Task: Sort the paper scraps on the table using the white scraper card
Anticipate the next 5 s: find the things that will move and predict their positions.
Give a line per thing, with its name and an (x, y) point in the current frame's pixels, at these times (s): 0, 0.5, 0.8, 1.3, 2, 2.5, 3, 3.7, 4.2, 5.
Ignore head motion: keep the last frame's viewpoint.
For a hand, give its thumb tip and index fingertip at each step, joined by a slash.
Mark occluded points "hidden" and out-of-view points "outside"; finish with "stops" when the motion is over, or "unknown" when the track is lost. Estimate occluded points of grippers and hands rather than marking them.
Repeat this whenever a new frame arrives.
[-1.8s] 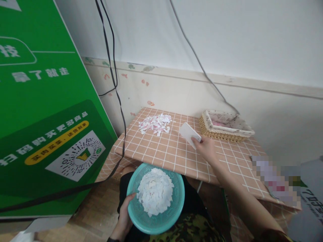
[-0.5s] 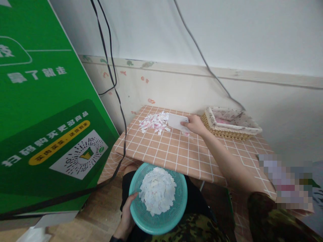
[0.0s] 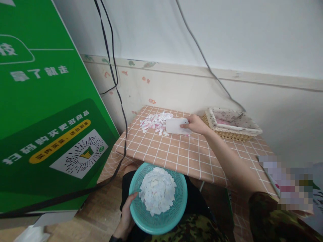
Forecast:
white scraper card: (177, 126) (181, 123) (180, 125) (181, 125) (181, 129) (177, 128) (179, 130) (183, 131) (185, 130) (180, 127)
right hand: (183, 126)/(185, 127) (187, 124)/(189, 126) (186, 126)/(189, 128) (186, 126)/(189, 129) (185, 129)/(190, 132) (182, 129)/(187, 133) (183, 130)/(188, 134) (189, 131)/(192, 133) (190, 131)/(195, 134) (187, 127)/(191, 130)

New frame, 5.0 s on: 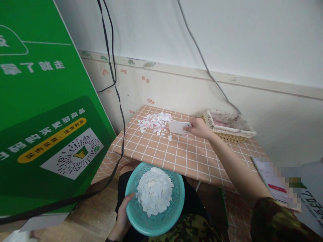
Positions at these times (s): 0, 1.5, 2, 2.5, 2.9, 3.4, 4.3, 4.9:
white scraper card: (179, 128) (177, 126) (173, 127) (171, 129) (168, 128) (167, 130) (172, 127) (171, 128)
right hand: (185, 128)/(190, 131) (183, 127)/(188, 130) (179, 128)/(183, 132) (176, 129)/(179, 132) (174, 129)/(177, 132) (174, 130)/(176, 132) (177, 127)/(181, 130) (176, 128)/(179, 131)

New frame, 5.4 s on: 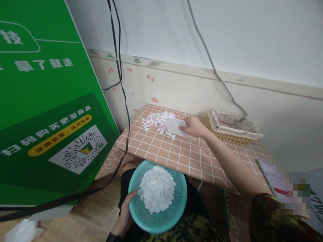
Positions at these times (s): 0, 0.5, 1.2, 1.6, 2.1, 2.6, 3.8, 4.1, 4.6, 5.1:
white scraper card: (177, 127) (176, 129) (175, 129) (175, 130) (175, 132) (169, 128) (179, 128) (181, 132) (182, 139) (182, 141)
small clump of white paper scraps: (171, 136) (171, 136) (171, 137) (170, 137) (170, 138) (169, 136) (168, 138) (169, 137) (170, 138) (171, 143)
right hand: (182, 127)/(185, 129) (182, 129)/(186, 132) (181, 130)/(184, 132) (181, 131)/(184, 132) (181, 133)/(184, 135) (176, 129)/(179, 131) (185, 128)/(189, 130) (186, 135)/(188, 138) (187, 141)/(190, 146) (189, 145)/(187, 146)

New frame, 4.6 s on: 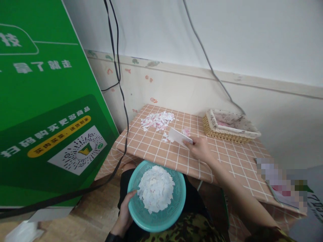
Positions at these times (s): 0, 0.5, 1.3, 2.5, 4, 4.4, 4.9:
white scraper card: (180, 138) (180, 141) (176, 144) (171, 159) (173, 142) (171, 140) (174, 138)
small clump of white paper scraps: (168, 138) (169, 143) (167, 150) (162, 159) (162, 163) stops
left hand: (138, 190)/(142, 188) (137, 190)/(141, 189) (135, 187)/(137, 183) (133, 185)/(136, 182) (133, 185)/(135, 184) stops
right hand: (186, 140)/(188, 146) (187, 144)/(185, 145) (182, 150)/(181, 154) (180, 163)/(171, 160) (181, 145)/(178, 146) (177, 142)/(179, 146) (179, 140)/(181, 142)

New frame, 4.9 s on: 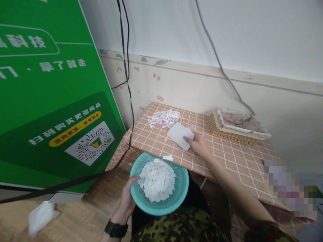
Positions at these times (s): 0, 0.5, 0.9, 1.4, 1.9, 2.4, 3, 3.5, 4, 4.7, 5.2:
white scraper card: (180, 136) (183, 136) (176, 145) (182, 138) (180, 134) (180, 132) (178, 144) (187, 130) (190, 132) (193, 160) (186, 161)
right hand: (185, 137)/(187, 139) (188, 137)/(189, 137) (183, 150)/(179, 147) (189, 143)/(187, 143) (188, 138)/(185, 138) (186, 134)/(185, 135) (188, 149)/(183, 142) (193, 130)/(190, 129) (197, 132)/(194, 131) (175, 141)/(175, 141) (174, 142)/(173, 141)

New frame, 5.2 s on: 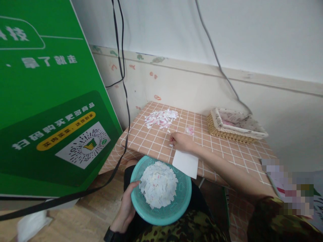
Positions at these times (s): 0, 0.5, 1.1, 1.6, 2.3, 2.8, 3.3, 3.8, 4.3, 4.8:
white scraper card: (185, 163) (188, 157) (210, 167) (226, 172) (244, 186) (208, 155) (196, 143) (174, 131) (178, 142) (168, 150)
right hand: (173, 143)/(172, 142) (174, 138)/(173, 139) (184, 157)/(184, 157) (198, 164)/(195, 162) (210, 172)/(213, 175) (206, 133)/(212, 143) (202, 146)/(200, 140) (181, 134)/(178, 131) (186, 148)/(181, 143) (178, 158)/(171, 152)

